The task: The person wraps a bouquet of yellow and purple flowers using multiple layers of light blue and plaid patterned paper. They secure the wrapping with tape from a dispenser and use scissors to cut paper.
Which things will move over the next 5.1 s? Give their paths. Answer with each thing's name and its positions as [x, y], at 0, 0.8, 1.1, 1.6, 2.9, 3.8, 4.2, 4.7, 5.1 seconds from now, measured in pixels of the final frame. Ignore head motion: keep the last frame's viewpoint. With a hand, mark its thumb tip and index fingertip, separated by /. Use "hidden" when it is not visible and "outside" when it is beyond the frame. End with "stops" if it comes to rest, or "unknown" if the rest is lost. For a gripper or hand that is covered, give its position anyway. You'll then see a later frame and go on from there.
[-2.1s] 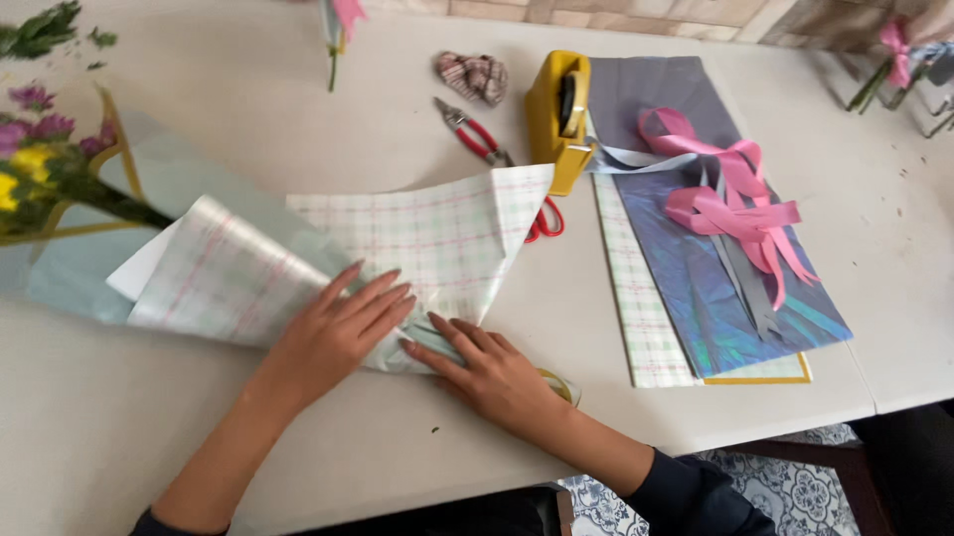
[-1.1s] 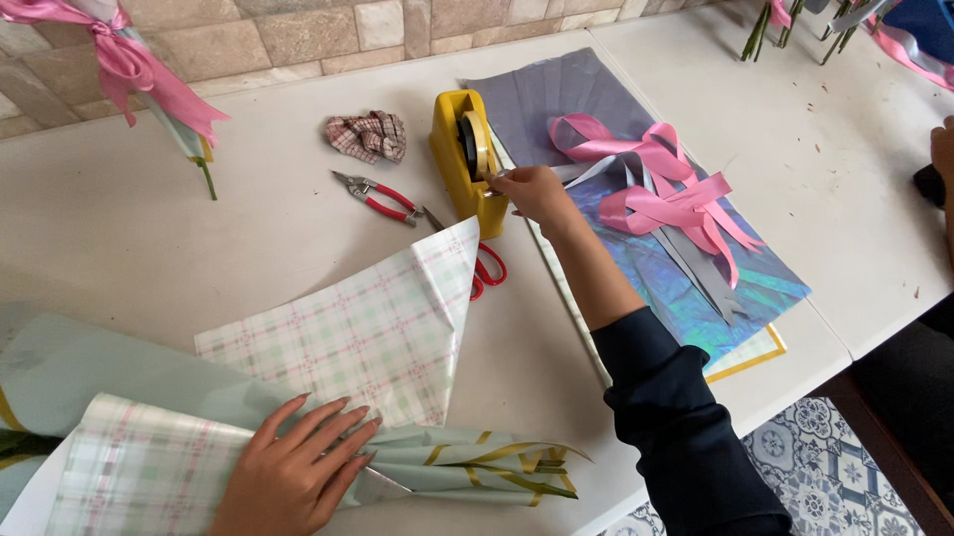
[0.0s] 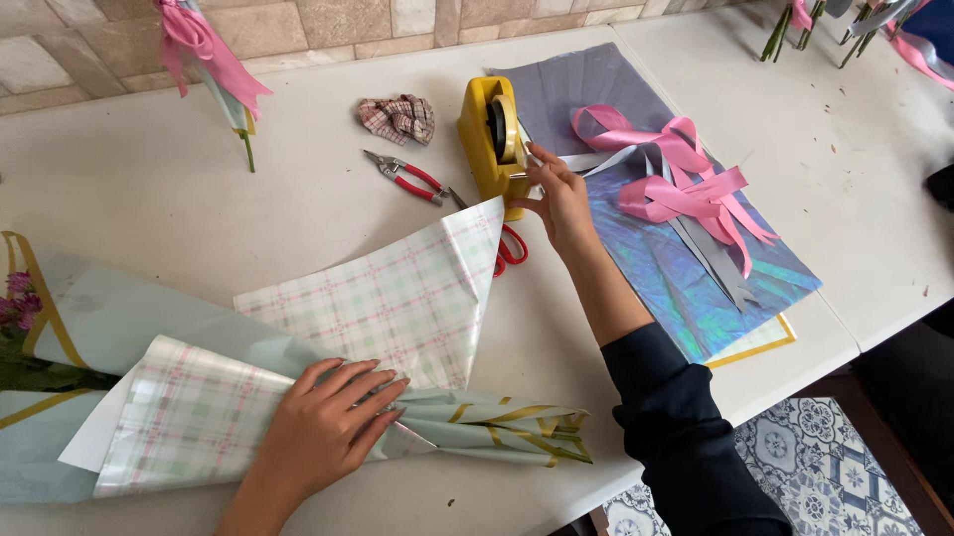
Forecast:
flower bouquet in light blue wrap: [194, 399] [189, 404] [171, 406] [160, 412] [156, 408] [168, 412] [165, 419] [164, 431] [175, 419]
plaid wrapping paper sheet: [343, 328] [338, 330] [329, 337] [313, 334] [313, 333] [328, 339] [342, 336] [311, 347] [325, 332]
left hand: [394, 408]/[405, 386] [393, 407]/[402, 385] [374, 419]/[382, 386] [365, 408]/[353, 404] [368, 433]/[365, 395] [377, 440]/[371, 396] [407, 442]/[396, 390] [362, 415]/[359, 378] [369, 373]/[356, 344]
right hand: [528, 172]/[529, 183] [516, 209]/[525, 224] [484, 266]/[492, 266] [388, 428]/[361, 416] [381, 415]/[367, 373] [426, 315]/[441, 303] [454, 334]/[467, 325] [425, 384]/[416, 305] [406, 388]/[381, 323]

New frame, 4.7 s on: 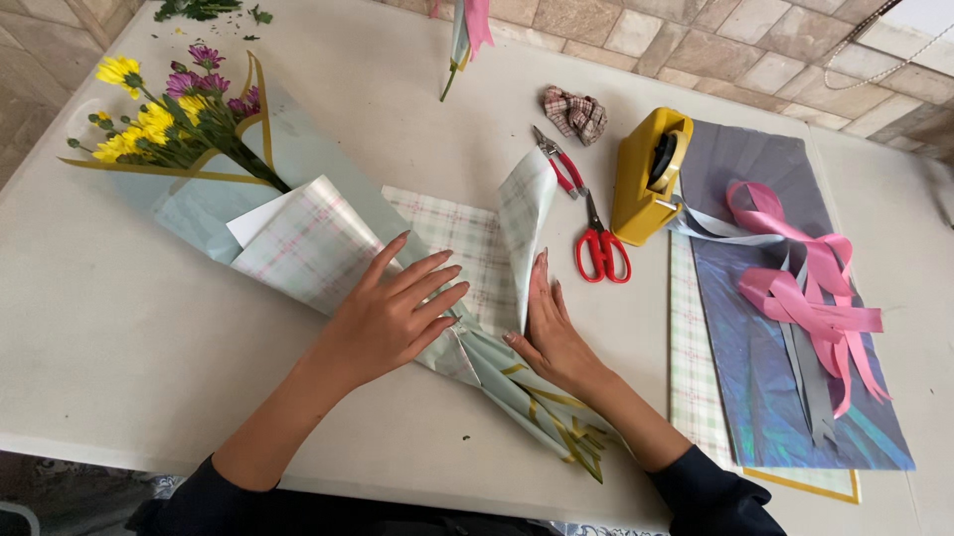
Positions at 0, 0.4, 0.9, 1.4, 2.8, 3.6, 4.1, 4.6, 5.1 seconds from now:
flower bouquet in light blue wrap: [328, 238] [334, 237] [334, 232] [333, 233] [311, 250] stops
plaid wrapping paper sheet: [440, 246] [451, 242] [473, 241] [457, 263] [443, 287] [418, 284] [409, 283] [385, 286] [373, 284]
left hand: [453, 318]/[469, 287] [471, 291]/[477, 261] [481, 279]/[486, 263] [413, 319]/[417, 293] [386, 283]/[388, 284] [384, 310]/[374, 291] [380, 274]/[368, 279] [360, 272]/[348, 289] [352, 275]/[338, 293]
right hand: [503, 329]/[530, 263] [482, 326]/[489, 264] [487, 322]/[516, 245] [498, 335]/[506, 293] [503, 334]/[497, 314] [488, 286]/[476, 295] [481, 282]/[477, 292] [443, 285]/[452, 286] [431, 358]/[418, 300]

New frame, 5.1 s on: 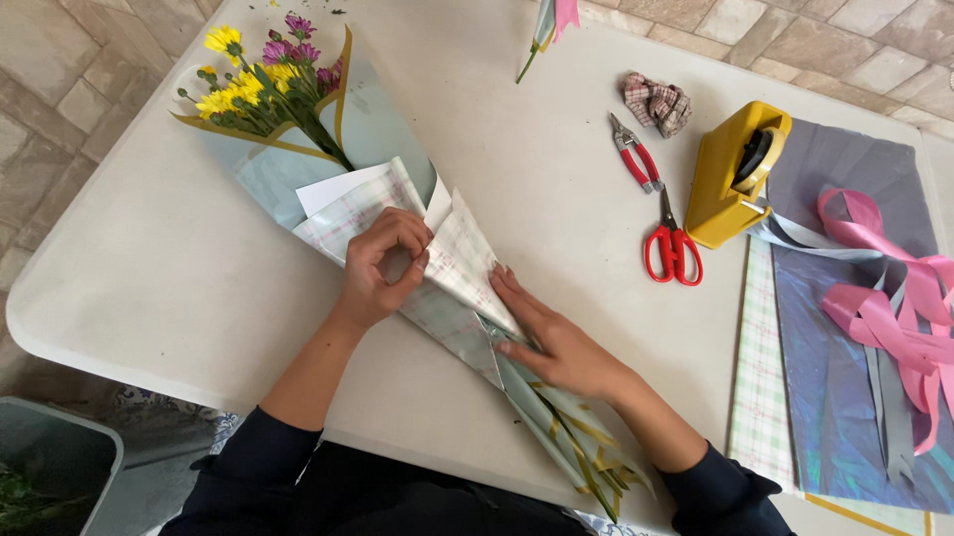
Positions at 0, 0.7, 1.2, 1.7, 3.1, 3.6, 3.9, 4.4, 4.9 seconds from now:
plaid wrapping paper sheet: [450, 261] [437, 251] [448, 246] [445, 247] [437, 246] [437, 251] [432, 237] [439, 237] [436, 249]
left hand: [431, 250]/[417, 266] [461, 330]/[534, 303] [483, 320]/[501, 326] [488, 302]/[495, 308] [442, 304]/[476, 293] [435, 323]/[462, 286] [438, 309]/[462, 276] [487, 341]/[528, 333] [493, 343]/[507, 331]
right hand: [500, 339]/[490, 280] [497, 377]/[489, 282] [517, 405]/[547, 319] [501, 409]/[534, 317] [507, 380]/[520, 297] [476, 374]/[515, 288] [471, 361]/[506, 277] [479, 359]/[504, 284] [509, 401]/[525, 312]

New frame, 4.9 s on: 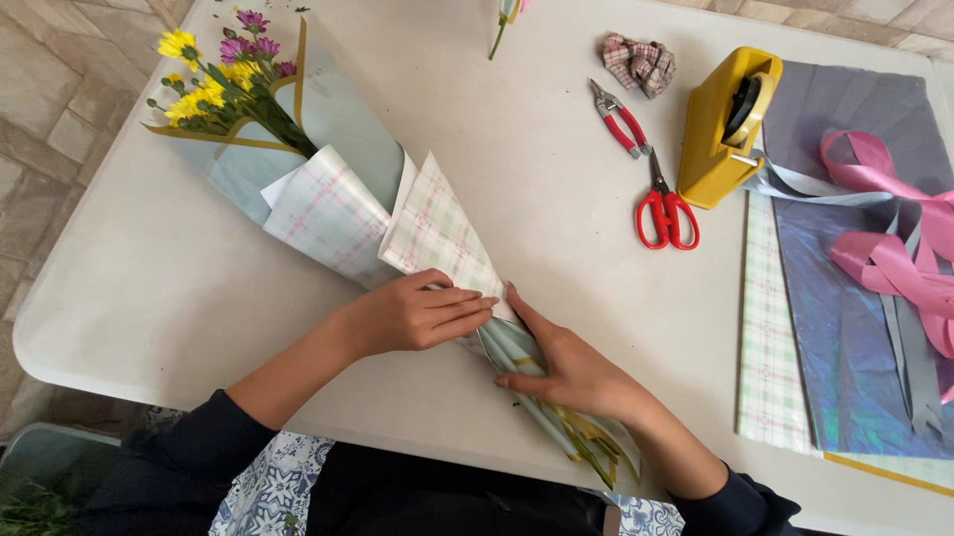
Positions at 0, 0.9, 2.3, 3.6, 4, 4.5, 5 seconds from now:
flower bouquet in light blue wrap: [358, 208] [382, 213] [389, 199] [343, 217] [340, 212] stops
plaid wrapping paper sheet: [410, 238] [435, 233] [436, 223] [402, 242] stops
left hand: [477, 328]/[490, 314] [486, 336]/[502, 305] [480, 333]/[497, 301] [458, 336]/[468, 309] [453, 324]/[457, 309] stops
right hand: [496, 384]/[510, 293] [772, 146]/[761, 169] [744, 179]/[741, 185] [525, 272]/[524, 271] [485, 318]/[514, 261] [478, 315]/[501, 312] [475, 312]/[489, 318]

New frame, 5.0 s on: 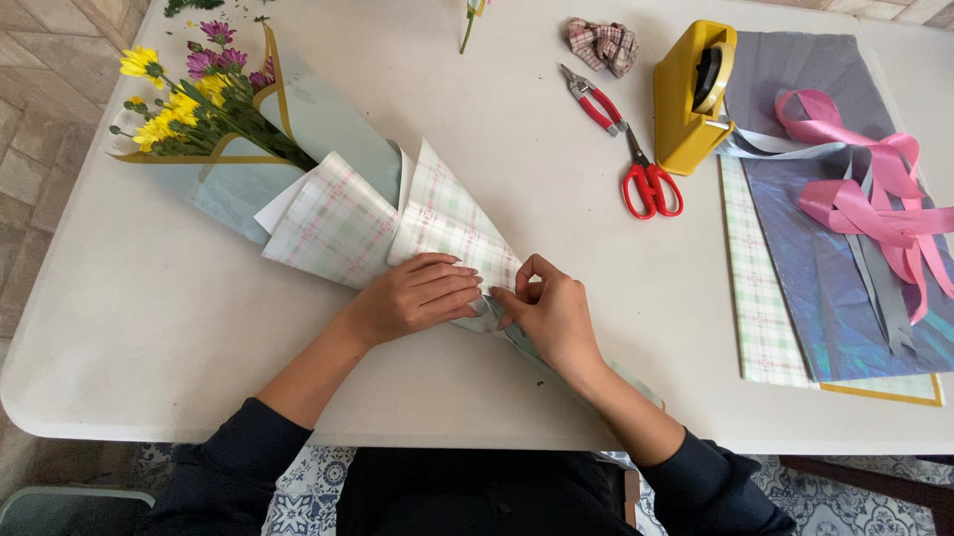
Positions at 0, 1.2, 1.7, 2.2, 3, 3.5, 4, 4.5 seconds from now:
flower bouquet in light blue wrap: [350, 211] [356, 215] [355, 210] [355, 216] [364, 224] [381, 209] [459, 216] [529, 261]
plaid wrapping paper sheet: [414, 231] [419, 227] [419, 227] [409, 229] [410, 245] [428, 240] [477, 223] [527, 232]
left hand: [477, 305]/[480, 292] [477, 305]/[487, 292] [478, 303]/[494, 280] [478, 300]/[488, 255] [477, 319]/[398, 296] [495, 356]/[458, 317] [548, 316]/[531, 264] [769, 325]/[777, 283]
right hand: [496, 293]/[511, 297] [502, 292]/[517, 299] [504, 320]/[526, 319] [519, 376]/[508, 307] [503, 324]/[491, 249] [518, 315]/[506, 250] [640, 300]/[618, 267] [779, 169]/[788, 152]

